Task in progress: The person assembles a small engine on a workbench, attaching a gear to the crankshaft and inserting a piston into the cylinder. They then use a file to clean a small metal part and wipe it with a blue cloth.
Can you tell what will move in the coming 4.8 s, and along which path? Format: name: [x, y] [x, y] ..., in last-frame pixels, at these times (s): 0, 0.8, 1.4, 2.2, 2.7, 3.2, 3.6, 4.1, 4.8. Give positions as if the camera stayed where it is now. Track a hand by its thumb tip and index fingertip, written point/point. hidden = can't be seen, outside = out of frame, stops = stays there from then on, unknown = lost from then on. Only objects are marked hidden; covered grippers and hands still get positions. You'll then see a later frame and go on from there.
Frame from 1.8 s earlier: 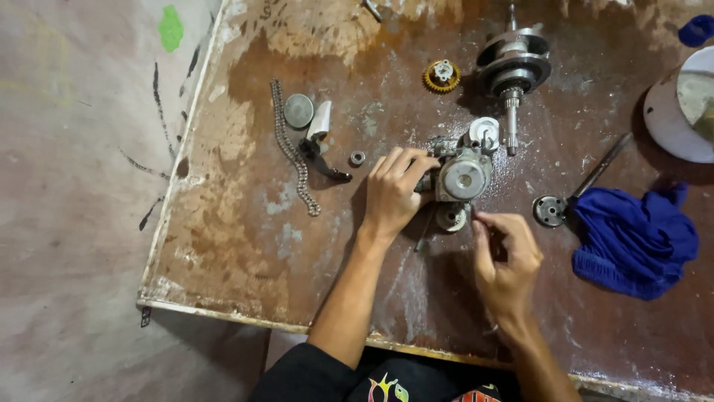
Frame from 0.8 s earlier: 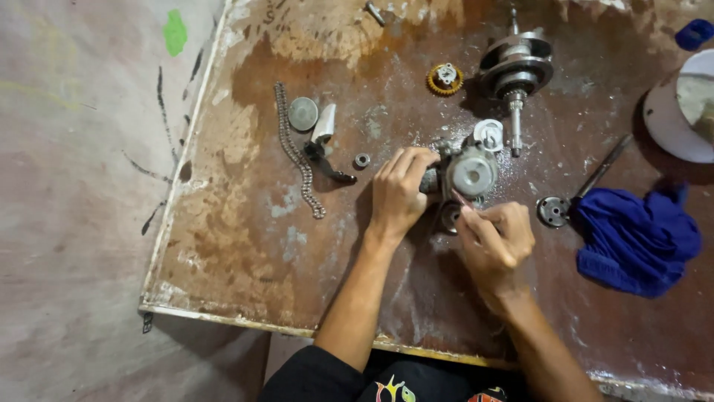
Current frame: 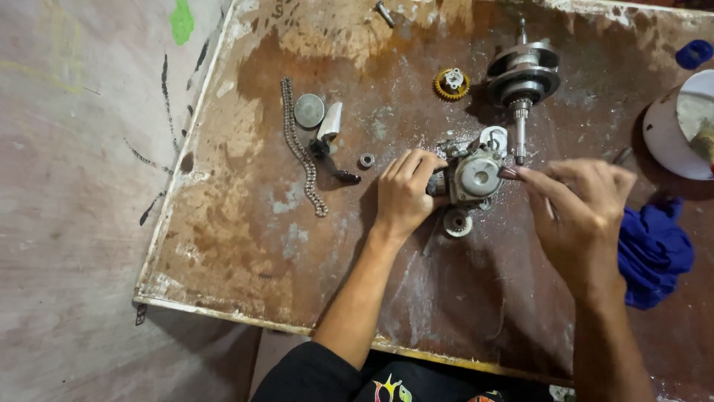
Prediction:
grey metal carburetor: [470, 176] [469, 179] [471, 179] [464, 170] [458, 158] [456, 159] [452, 158] [447, 153] [460, 140]
folded piece of sandpaper: [511, 173] [471, 158] [479, 157] [459, 153] [452, 137] [453, 140] [456, 134] [448, 133] [528, 128]
left hand: [442, 169]/[440, 164] [454, 171]/[452, 162] [462, 172]/[457, 162] [453, 174]/[444, 181] [444, 161]/[431, 174] [439, 164]/[412, 169] [439, 158]/[433, 149] [449, 168]/[429, 136] [456, 178]/[442, 138]
right hand: [528, 184]/[527, 175] [491, 157]/[491, 144] [503, 156]/[504, 147] [480, 136]/[482, 134] [477, 124]/[478, 126] [473, 125]/[472, 122] [484, 131]/[484, 131] [463, 127]/[470, 124] [520, 120]/[531, 134]

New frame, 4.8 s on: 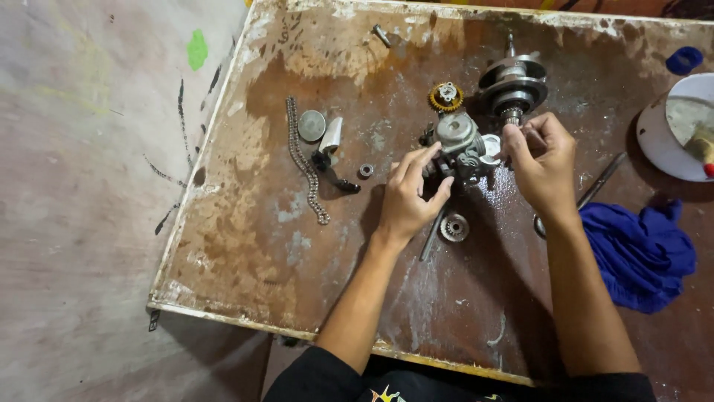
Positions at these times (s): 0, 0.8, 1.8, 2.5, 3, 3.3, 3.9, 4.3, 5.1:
grey metal carburetor: [455, 147] [448, 144] [443, 150] [431, 150] [445, 145] [453, 154] [461, 178] [467, 187] [475, 188]
folded piece of sandpaper: [519, 134] [456, 146] [444, 145] [450, 144] [455, 144] [502, 125] [498, 163] [498, 179] [503, 180]
left hand: [452, 183]/[438, 146] [455, 175]/[419, 139] [455, 176]/[420, 146] [454, 177]/[419, 147] [453, 181]/[418, 153] [455, 188]/[426, 160] [467, 204]/[430, 142] [476, 214]/[440, 154] [475, 210]/[440, 153]
right hand: [511, 127]/[522, 140] [475, 142]/[463, 139] [458, 147]/[457, 140] [434, 151]/[439, 140] [481, 140]/[481, 141] [512, 137]/[518, 133] [500, 176]/[497, 172] [510, 187]/[507, 182] [509, 184]/[511, 174]

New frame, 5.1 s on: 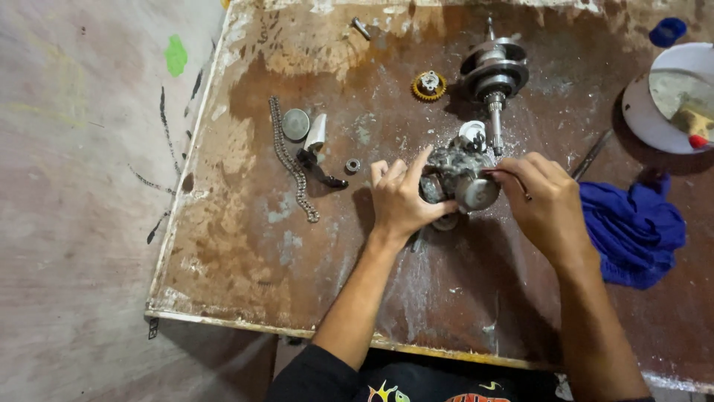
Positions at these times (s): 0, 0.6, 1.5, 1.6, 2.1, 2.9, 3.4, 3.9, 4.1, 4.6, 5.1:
grey metal carburetor: [464, 181] [460, 175] [457, 172] [456, 171] [452, 163] [453, 164] [452, 168] [451, 164] [452, 159] stops
folded piece of sandpaper: [491, 172] [491, 151] [520, 152] [486, 155] [463, 169] [456, 187] [470, 144] [466, 156] [439, 181] [440, 173] [458, 168]
left hand: [466, 204]/[428, 148] [465, 201]/[423, 146] [458, 193]/[417, 145] [455, 192]/[417, 145] [453, 187]/[412, 142] [454, 188]/[412, 142] [455, 192]/[414, 145] [456, 188]/[415, 141] [453, 189]/[414, 141] [455, 194]/[415, 141] [451, 185]/[415, 140]
right hand: [497, 176]/[499, 165] [496, 157]/[498, 152] [518, 161]/[518, 146] [493, 165]/[488, 159] [468, 180]/[460, 174] [484, 201]/[469, 192] [480, 152]/[482, 145] [480, 161]/[475, 156] [453, 185]/[449, 183] [448, 191]/[443, 172] [445, 212]/[440, 184]

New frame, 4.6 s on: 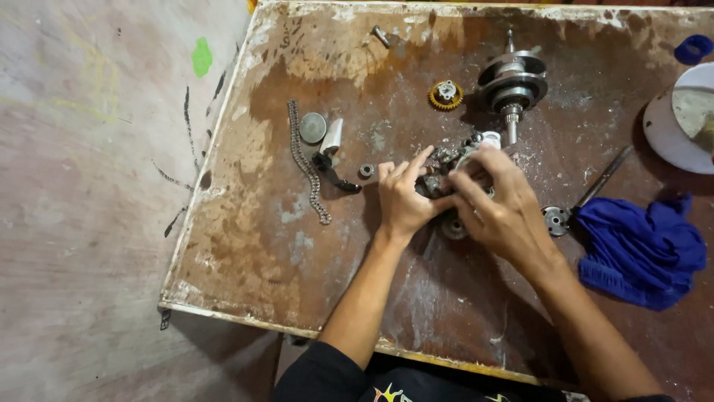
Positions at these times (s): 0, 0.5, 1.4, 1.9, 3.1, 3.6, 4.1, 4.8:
grey metal carburetor: [457, 166] [459, 165] [470, 175] [469, 177] [470, 175] [472, 174] [473, 177] [462, 176]
folded piece of sandpaper: [452, 179] [471, 175] [695, 113] [693, 115] outside outside outside [474, 171]
right hand: [459, 198]/[456, 178] [455, 219]/[452, 190] [696, 118]/[693, 104] outside outside outside outside [499, 184]/[481, 171]

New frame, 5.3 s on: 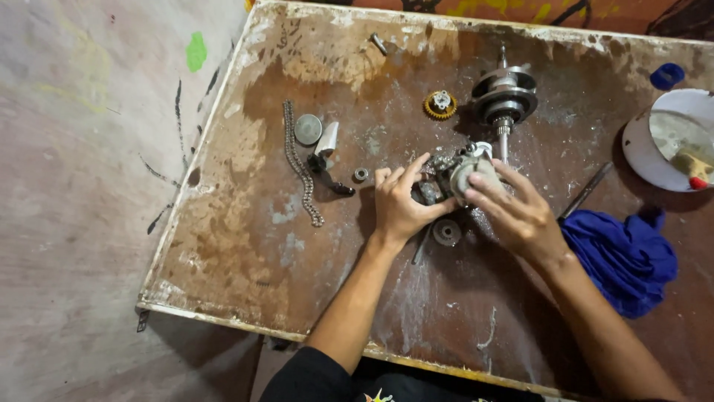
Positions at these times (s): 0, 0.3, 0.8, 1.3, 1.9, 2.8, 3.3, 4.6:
grey metal carburetor: [460, 180] [463, 179] [453, 173] [443, 171] [442, 169] [447, 172] [444, 175] [458, 167]
folded piece of sandpaper: [482, 179] [540, 155] [472, 172] [464, 167] [465, 162] [460, 164] [459, 171] [470, 169]
right hand: [488, 198]/[472, 186] [528, 162]/[545, 151] [470, 193]/[461, 182] [454, 199]/[449, 193] [466, 188]/[456, 179] [449, 191]/[461, 176] [446, 182]/[462, 151] [461, 200]/[454, 179]

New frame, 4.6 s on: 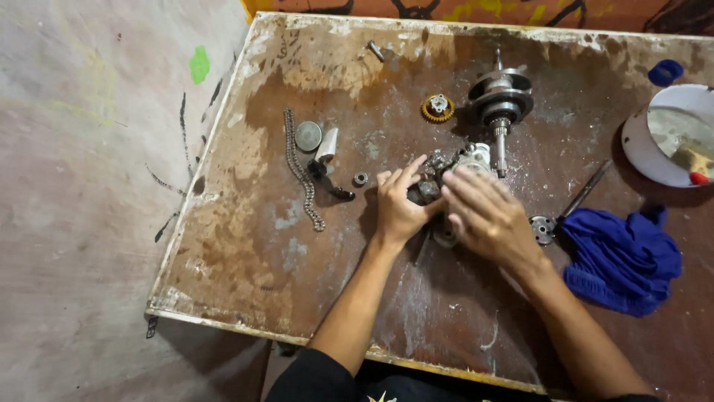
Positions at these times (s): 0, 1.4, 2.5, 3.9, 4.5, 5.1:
grey metal carburetor: [457, 170] [461, 180] [464, 179] [463, 184] [460, 178] [457, 169]
folded piece of sandpaper: [469, 171] [533, 157] [514, 154] [507, 184] [513, 210] [494, 205]
right hand: [461, 202]/[453, 181] [536, 144]/[533, 145] [510, 158]/[515, 151] [505, 193]/[494, 180] [504, 215]/[503, 200] [513, 213]/[499, 198]

